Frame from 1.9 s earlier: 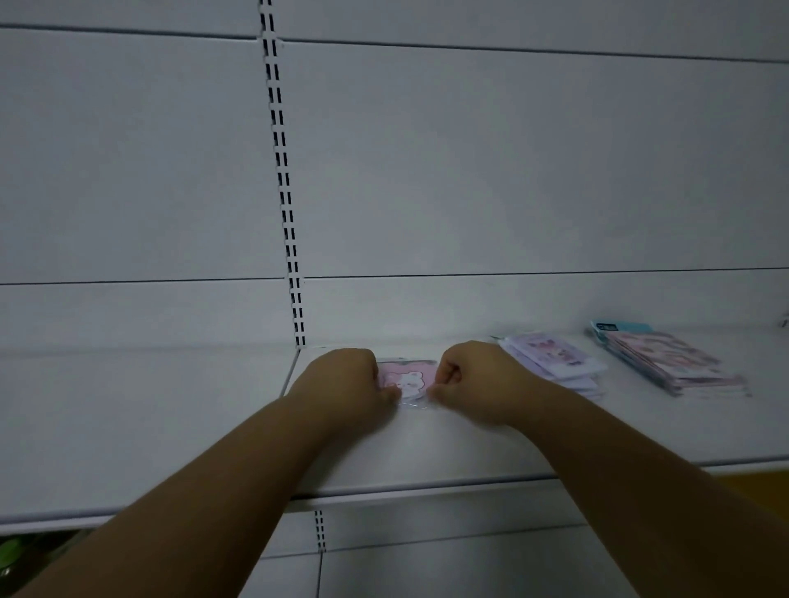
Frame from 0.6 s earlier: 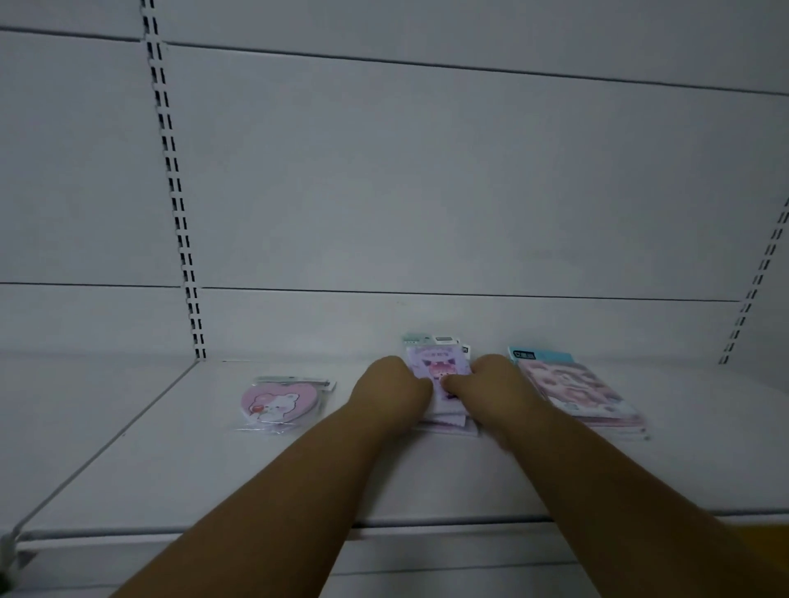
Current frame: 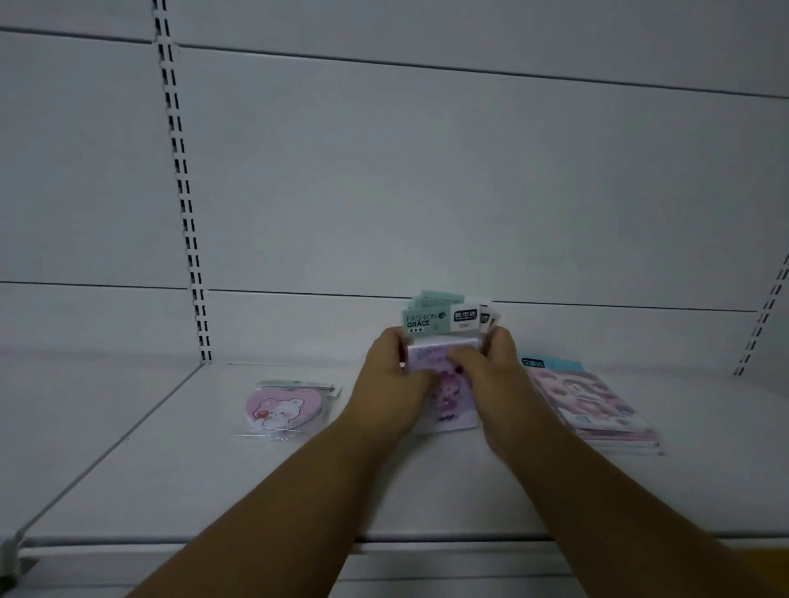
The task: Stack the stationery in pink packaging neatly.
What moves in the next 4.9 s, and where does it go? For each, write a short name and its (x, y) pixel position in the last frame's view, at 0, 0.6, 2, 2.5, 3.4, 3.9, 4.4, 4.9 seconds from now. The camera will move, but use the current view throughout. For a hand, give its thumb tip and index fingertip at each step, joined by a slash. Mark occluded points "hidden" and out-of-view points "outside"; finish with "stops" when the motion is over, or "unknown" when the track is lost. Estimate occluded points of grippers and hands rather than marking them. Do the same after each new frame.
stack of lilac cartoon notepads: (444, 374) (438, 381) (436, 401) stops
left hand: (438, 370)/(430, 337) (436, 360)/(435, 339) (440, 412)/(394, 423) (420, 429)/(391, 431) (411, 428)/(387, 437) (411, 427)/(387, 439) (412, 409)/(390, 422) (413, 410)/(392, 419)
right hand: (446, 346)/(457, 331) (456, 348)/(443, 336) (456, 414)/(490, 434) (457, 431)/(478, 438) (466, 431)/(484, 443) (463, 435)/(481, 444) (465, 422)/(481, 435) (468, 413)/(480, 428)

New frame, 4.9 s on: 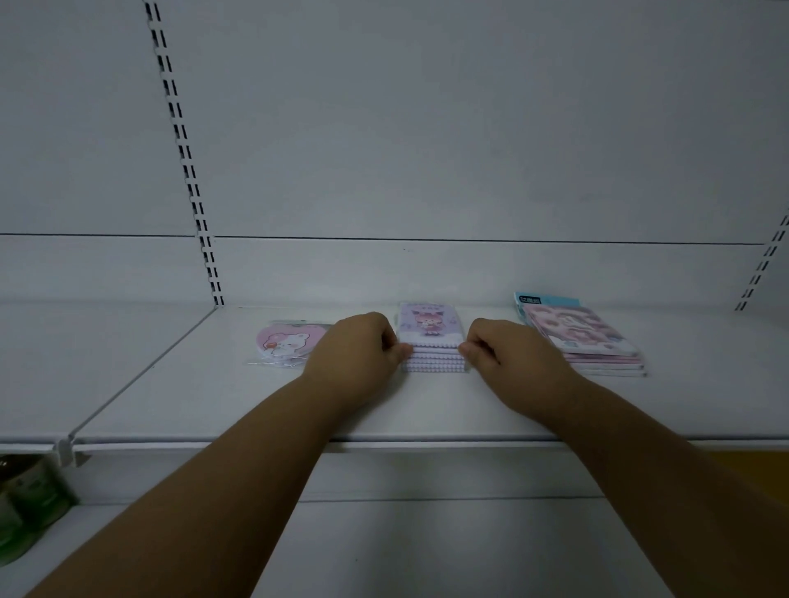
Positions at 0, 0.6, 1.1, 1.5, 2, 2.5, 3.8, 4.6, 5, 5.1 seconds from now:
stack of pink notebooks with blue headers: (577, 333) (577, 333) (577, 333) (594, 331) (617, 300) (615, 303) (609, 335) (601, 338) stops
left hand: (409, 339)/(390, 348) (410, 340)/(387, 351) (531, 341)/(509, 339) (555, 321)/(540, 316) (589, 313)/(575, 285) (588, 326)/(584, 304) (575, 361)/(543, 366) (566, 365)/(550, 370) (572, 354)/(551, 363) (568, 354)/(552, 366)
right hand: (460, 340)/(472, 354) (461, 339)/(474, 353) (576, 314)/(584, 320) (594, 318)/(614, 341) (610, 287)/(615, 277) (610, 300)/(594, 302) (628, 363)/(667, 375) (630, 371)/(650, 377) (637, 360)/(655, 371) (637, 360)/(653, 370)

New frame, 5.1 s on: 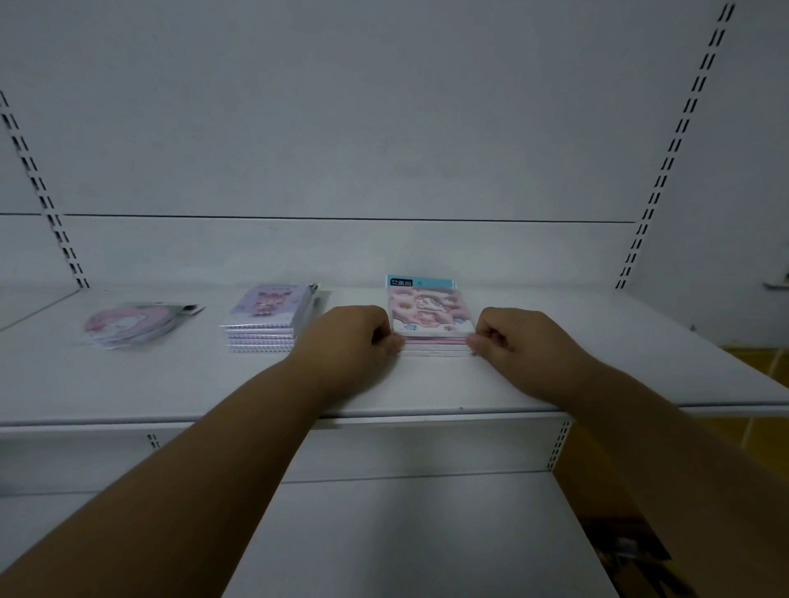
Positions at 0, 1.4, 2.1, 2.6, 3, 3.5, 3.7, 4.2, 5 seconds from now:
stack of lilac cartoon notepads: (269, 314) (269, 314) (284, 315) (269, 290) (278, 300) (284, 295) (286, 293) (291, 317) (289, 321)
left hand: (401, 332)/(384, 343) (403, 344)/(375, 342) (247, 298)/(234, 316) (239, 320)/(241, 290) (231, 333)/(244, 317) (245, 335)/(244, 306) (246, 330)/(240, 301) (251, 315)/(233, 328) (235, 344)/(211, 355)
right hand: (468, 336)/(485, 346) (458, 336)/(484, 333) (290, 296)/(310, 319) (272, 309)/(276, 286) (267, 325)/(284, 297) (272, 322)/(282, 298) (276, 317)/(285, 295) (286, 308)/(295, 320) (288, 346)/(305, 354)

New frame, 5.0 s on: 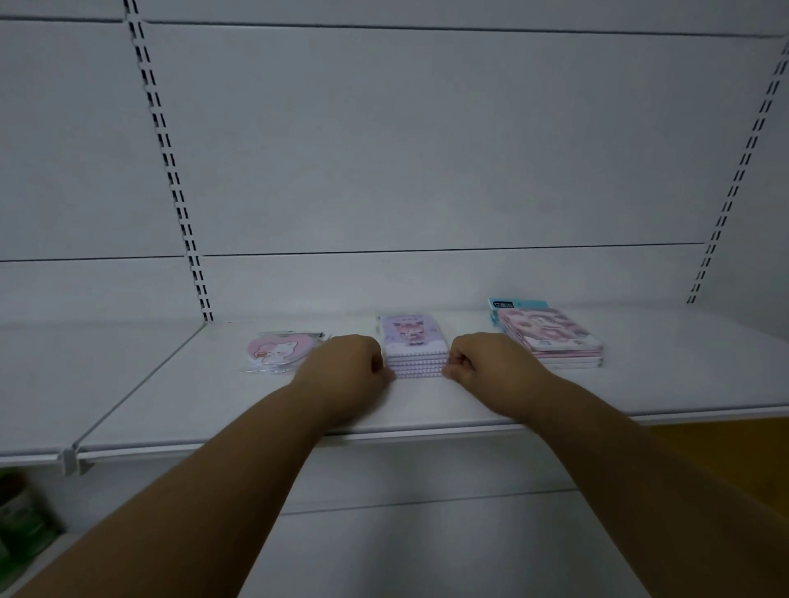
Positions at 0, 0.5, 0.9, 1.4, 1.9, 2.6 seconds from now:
pink heart-shaped notepad packs: (281, 350) (281, 350) (281, 350) (281, 350) (269, 351) (265, 358)
stack of lilac cartoon notepads: (413, 343) (413, 342) (413, 341) (433, 337) stops
left hand: (393, 364)/(373, 374) (391, 366)/(370, 377) (390, 361)/(367, 377) (296, 342)/(281, 349) (239, 362)/(247, 350) (233, 373)/(240, 360)
right hand: (440, 364)/(454, 371) (442, 364)/(453, 371) (439, 361)/(458, 369) (319, 343)/(328, 341) (291, 359)/(299, 351) (294, 365)/(299, 366)

